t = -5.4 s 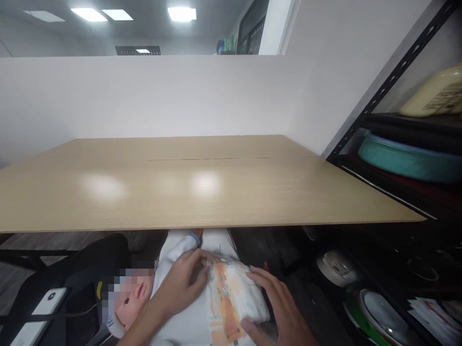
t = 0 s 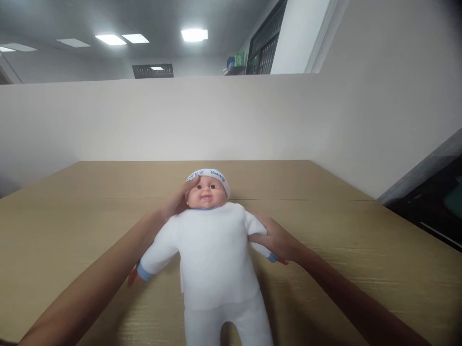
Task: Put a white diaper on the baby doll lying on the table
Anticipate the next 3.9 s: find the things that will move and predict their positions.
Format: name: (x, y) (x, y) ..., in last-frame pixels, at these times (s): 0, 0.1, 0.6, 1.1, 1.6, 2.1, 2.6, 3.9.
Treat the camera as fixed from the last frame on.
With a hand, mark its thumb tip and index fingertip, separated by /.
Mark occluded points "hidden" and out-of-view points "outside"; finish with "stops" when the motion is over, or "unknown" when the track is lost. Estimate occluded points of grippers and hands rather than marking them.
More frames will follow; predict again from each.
baby doll in white outfit: (217, 269) (217, 262) (219, 246) (219, 232) (218, 212) (218, 200) (217, 198) (214, 187)
left hand: (199, 176)/(216, 189) (202, 175)/(218, 189) (211, 173)/(223, 187) (212, 171)/(219, 182) (212, 161)/(219, 172) (213, 159)/(219, 169) (212, 159)/(215, 170) (214, 212)/(215, 219)

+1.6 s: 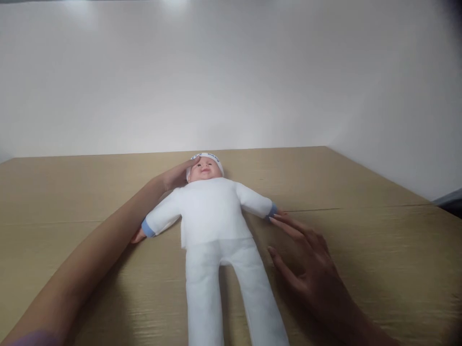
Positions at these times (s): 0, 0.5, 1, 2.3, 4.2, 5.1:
baby doll in white outfit: (213, 223) (212, 210) (210, 206) (206, 195) (208, 190) (208, 190)
left hand: (201, 156)/(213, 172) (204, 152)/(212, 166) (202, 152)/(206, 166) (209, 261)/(211, 265) unknown
right hand: (275, 250)/(273, 221) (263, 292)/(241, 260) (263, 283)/(237, 250) (260, 281)/(236, 273) unknown

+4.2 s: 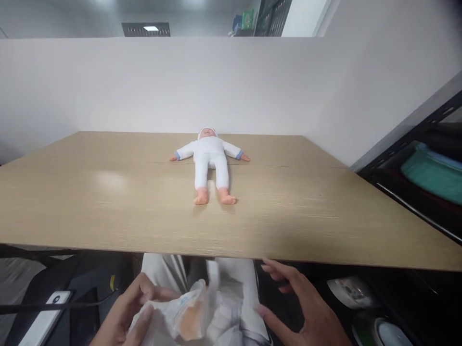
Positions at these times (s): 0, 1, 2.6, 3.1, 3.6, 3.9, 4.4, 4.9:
white diaper with orange print: (184, 315) (208, 175) (209, 182) (209, 183) (208, 184) (208, 187) (215, 196) (223, 206)
left hand: (156, 309)/(156, 308) (210, 138)/(205, 141) (205, 144)/(200, 151) (205, 146)/(199, 151) (188, 151)/(184, 155) (188, 152)/(186, 155) (197, 157)/(203, 154) (198, 177)/(210, 174)
right hand: (264, 302)/(265, 263) (219, 148)/(223, 152) (229, 172)/(235, 175) (224, 168)/(228, 169) (233, 159)/(232, 165) (225, 166)/(225, 176) (230, 169)/(228, 176) (238, 181)/(237, 186)

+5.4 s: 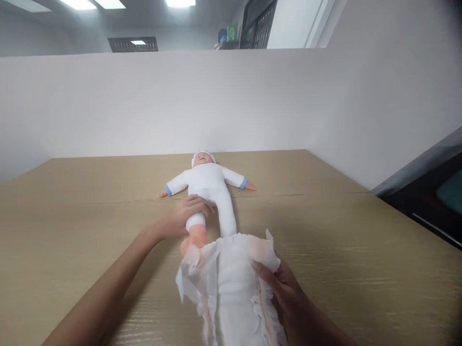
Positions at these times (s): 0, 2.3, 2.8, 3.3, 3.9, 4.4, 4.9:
baby doll in white outfit: (207, 185) (209, 187) (207, 186) (203, 180) (201, 173) (204, 174) (211, 174)
white diaper with orange print: (235, 296) (246, 326) (239, 315) (233, 305) (219, 276) (219, 266) (214, 251)
left hand: (205, 224)/(207, 222) (207, 266)/(209, 260) (213, 250)/(214, 254) (212, 229)/(211, 236) (218, 216)/(215, 222) (220, 212)/(219, 213) (221, 189)/(225, 189)
right hand: (253, 260)/(245, 255) (271, 285)/(264, 277) unknown

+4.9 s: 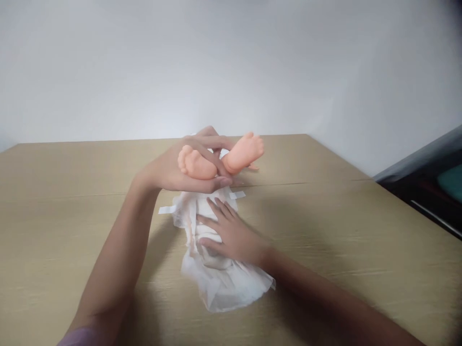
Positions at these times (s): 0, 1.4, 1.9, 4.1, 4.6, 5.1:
baby doll in white outfit: (213, 163) (214, 164) (214, 164) (203, 175) stops
white diaper with orange print: (214, 248) (216, 240) (214, 232) (211, 226) stops
left hand: (230, 185)/(234, 185) (229, 183)/(231, 186) (228, 187)/(231, 188) (191, 275)/(199, 266) (174, 268)/(188, 258) (185, 266)/(201, 244)
right hand: (201, 242)/(196, 217) (198, 215)/(195, 206) (195, 208)/(193, 196) (234, 234)/(227, 234) (245, 235)/(237, 219) (243, 239)/(230, 215)

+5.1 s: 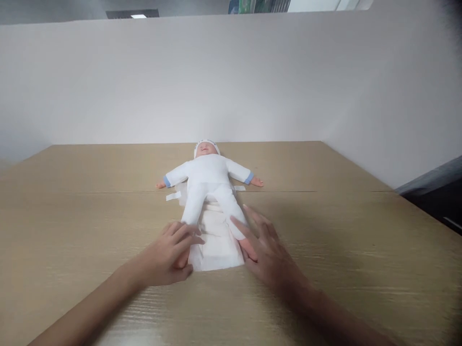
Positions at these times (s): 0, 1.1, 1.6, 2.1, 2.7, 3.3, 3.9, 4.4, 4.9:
white diaper with orange print: (214, 228) (210, 202) (211, 189) (210, 193) (210, 193) (210, 192) (214, 193) stops
left hand: (187, 263)/(203, 243) (198, 195)/(195, 203) (200, 175)/(197, 185) (195, 171)/(199, 178) (195, 173)/(191, 186) (192, 172)/(188, 170) (228, 185)/(227, 177) (223, 184)/(230, 177) (231, 190)/(229, 181)

